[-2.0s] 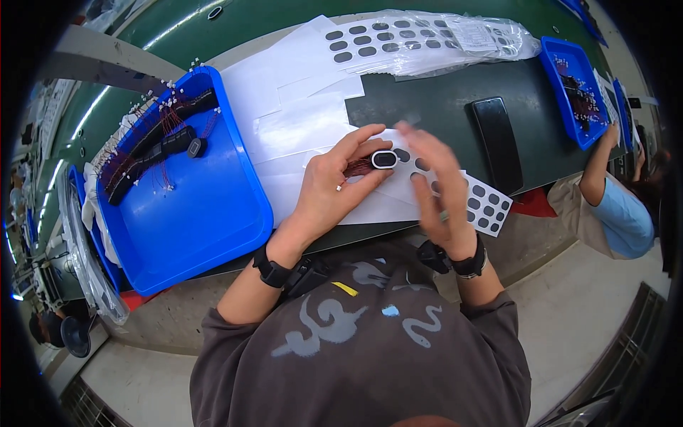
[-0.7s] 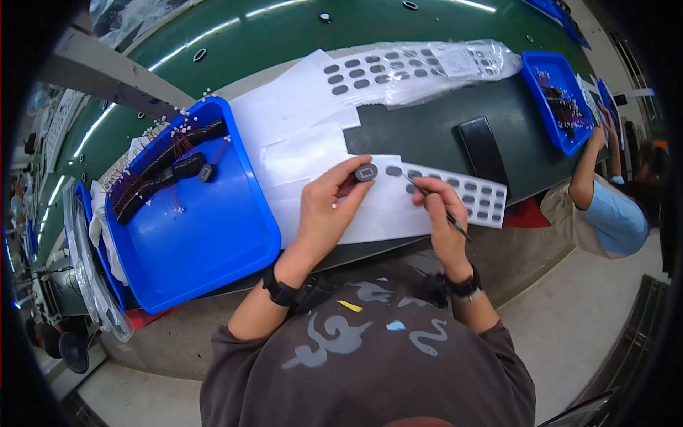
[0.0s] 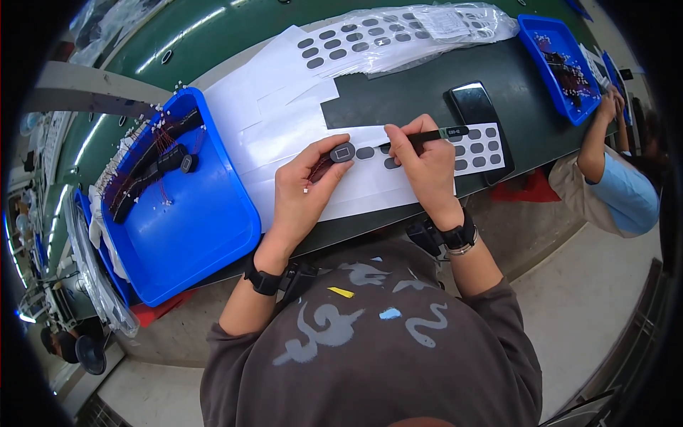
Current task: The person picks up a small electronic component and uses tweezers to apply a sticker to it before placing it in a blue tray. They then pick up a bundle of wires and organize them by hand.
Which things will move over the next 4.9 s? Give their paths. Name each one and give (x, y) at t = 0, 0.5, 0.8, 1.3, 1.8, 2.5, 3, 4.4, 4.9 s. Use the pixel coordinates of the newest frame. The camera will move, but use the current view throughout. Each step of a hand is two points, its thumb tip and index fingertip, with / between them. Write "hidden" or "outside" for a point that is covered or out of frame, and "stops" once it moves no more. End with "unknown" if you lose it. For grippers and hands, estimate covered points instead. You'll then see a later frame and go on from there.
bunch of small oval speakers with red wires: (340, 155) (343, 154) (345, 153) (346, 157) (348, 157) (347, 158) (335, 156) (370, 166) (371, 159)
black tweezers: (425, 137) (429, 139) (437, 144) (409, 129) (412, 129) (412, 132) (366, 188) (448, 139) (459, 144)
left hand: (347, 166)/(345, 139) (347, 167)/(346, 140) (349, 168)/(347, 140) (352, 167)/(349, 141) (351, 168)/(351, 142) (354, 170)/(351, 142) (346, 170)/(347, 140) (370, 177)/(372, 142) (372, 172)/(377, 143)
right hand: (390, 131)/(398, 141) (392, 137)/(402, 143) (409, 133)/(412, 144) (395, 116)/(393, 135) (395, 117)/(394, 136) (395, 119)/(395, 137) (363, 179)/(349, 161) (412, 137)/(416, 139) (424, 137)/(431, 144)

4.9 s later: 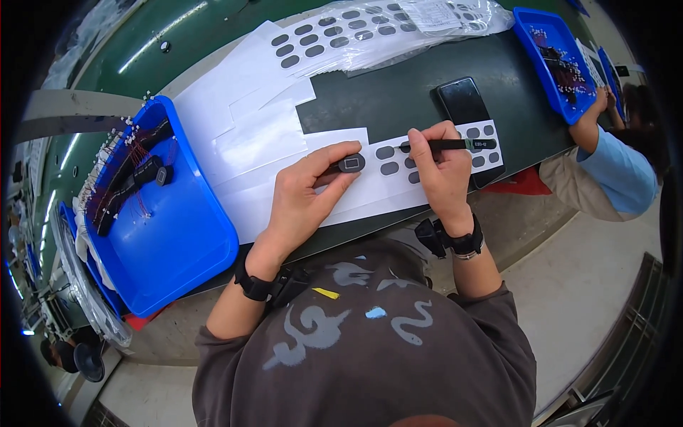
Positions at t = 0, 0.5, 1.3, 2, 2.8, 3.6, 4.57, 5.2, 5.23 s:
black tweezers: (446, 145) (446, 144) (449, 144) (429, 149) (428, 145) (413, 191) (410, 109) (470, 141) (464, 143)
left hand: (351, 177)/(356, 146) (351, 175)/(355, 146) (352, 177)/(356, 146) (355, 174)/(347, 122) (355, 175)/(349, 127) (356, 175)/(358, 147) (354, 172)/(337, 115) (354, 175)/(357, 147) (354, 175)/(357, 147)
right hand: (408, 137)/(416, 145) (412, 140)/(417, 144) (415, 139)/(420, 143) (410, 139)/(402, 149) (402, 136)/(399, 147) (395, 172)/(398, 156) (387, 120)/(370, 103) (470, 108)/(442, 95) (465, 117)/(442, 108)

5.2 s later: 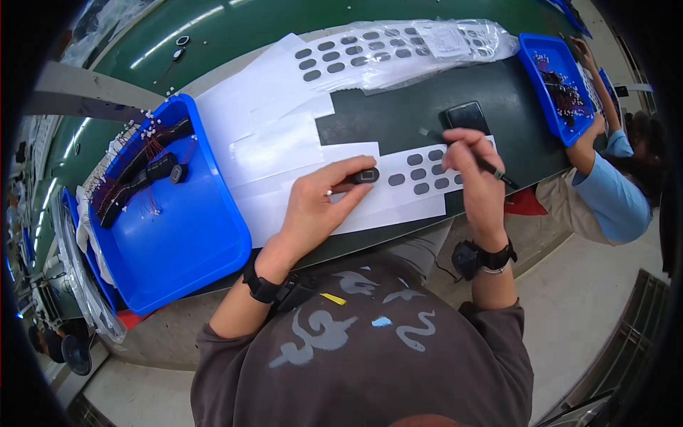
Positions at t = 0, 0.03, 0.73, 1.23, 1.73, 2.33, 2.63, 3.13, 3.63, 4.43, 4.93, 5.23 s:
bunch of small oval speakers with red wires: (365, 176) (365, 175) (370, 174) (370, 171) (376, 169) (373, 172) (372, 172) (372, 174) (360, 173) (372, 170) (337, 156) (373, 166)
black tweezers: (475, 160) (469, 162) (450, 165) (450, 167) (442, 153) (441, 153) (441, 153) (442, 157) (391, 206) (416, 14) (429, 195) (449, 178)
left hand: (366, 188)/(370, 161) (366, 187)/(370, 161) (371, 189)/(376, 160) (371, 185)/(369, 140) (376, 185)/(363, 125) (374, 186)/(362, 127) (373, 185)/(364, 128) (376, 186)/(379, 162) (367, 185)/(363, 132) (370, 183)/(369, 131) (337, 174)/(323, 119) (371, 179)/(369, 132)
right hand: (477, 130)/(451, 117) (472, 138)/(451, 129) (419, 166)/(421, 167) (420, 167)/(422, 169) (429, 143)/(420, 157) (423, 148)/(414, 159) (421, 148)/(414, 158) (420, 153)/(412, 158) (381, 201)/(373, 180) (391, 13)/outside (418, 183)/(407, 171) (423, 175)/(422, 160)

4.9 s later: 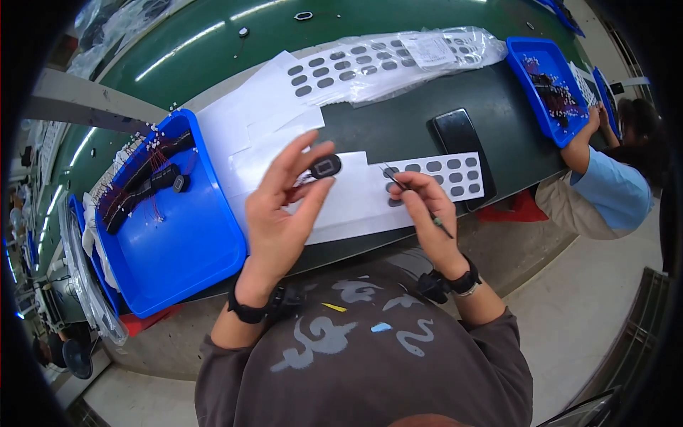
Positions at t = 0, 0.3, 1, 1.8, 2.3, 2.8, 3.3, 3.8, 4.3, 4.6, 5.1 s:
bunch of small oval speakers with red wires: (324, 167) (363, 177) (365, 182) (365, 183) (366, 183) (366, 183) (367, 184) (366, 183) (363, 183) (357, 185) (365, 182)
black tweezers: (418, 203) (437, 185) (438, 181) (447, 201) (432, 168) (430, 169) (430, 169) (430, 172) (406, 220) (381, 219) (398, 218)
left hand: (326, 184)/(310, 132) (360, 189)/(357, 144) (363, 194)/(360, 143) (363, 195)/(354, 138) unknown
right hand: (407, 191)/(396, 180) (411, 183)/(410, 168) (409, 176)/(413, 179) (420, 186)/(421, 189) (418, 159)/(409, 172) (414, 159)/(406, 172) (410, 161)/(404, 172) (411, 164)/(405, 173) (390, 201)/(384, 178) (382, 212)/(365, 191) (390, 211)/(378, 195)

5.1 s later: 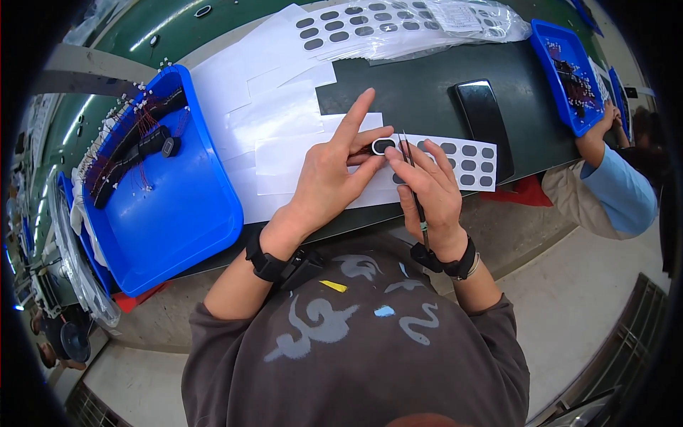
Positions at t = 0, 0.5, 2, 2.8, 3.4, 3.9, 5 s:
black tweezers: (415, 190) (401, 186) (410, 131) (435, 128) (432, 138) (434, 137) (443, 152)
small oval speaker with silver rim: hidden hidden (369, 134) (379, 132) (375, 129) (379, 139) (384, 141)
left hand: (378, 159)/(369, 91) (376, 159)/(370, 93) (369, 139)/(380, 123) (365, 143)/(370, 116) (363, 138)/(375, 122) (367, 147)/(377, 133) (375, 148)/(385, 131)
right hand: (406, 182)/(396, 163) (392, 183)/(382, 159) (389, 129)/(391, 119) (404, 116)/(397, 113) (398, 137)/(398, 123) (394, 141)/(397, 130) (402, 149)/(418, 137)

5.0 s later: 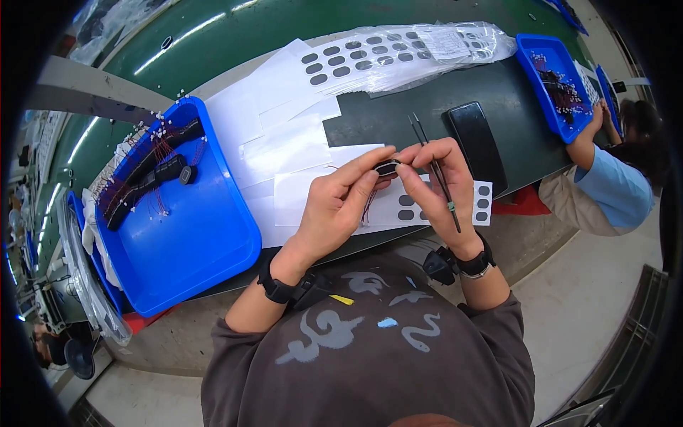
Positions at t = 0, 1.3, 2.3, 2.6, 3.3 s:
black tweezers: (439, 174) (458, 180) (452, 171) (447, 176) (447, 168)
small oval speaker with silver rim: (386, 168) (290, 34) hidden hidden hidden
left hand: (378, 174)/(386, 158) (312, 47)/(297, 41) (370, 192)/(369, 169) stops
right hand: (402, 173)/(416, 161) (437, 167)/(437, 157) (417, 171)/(420, 172) (414, 173)/(419, 175) (431, 159)/(426, 171)

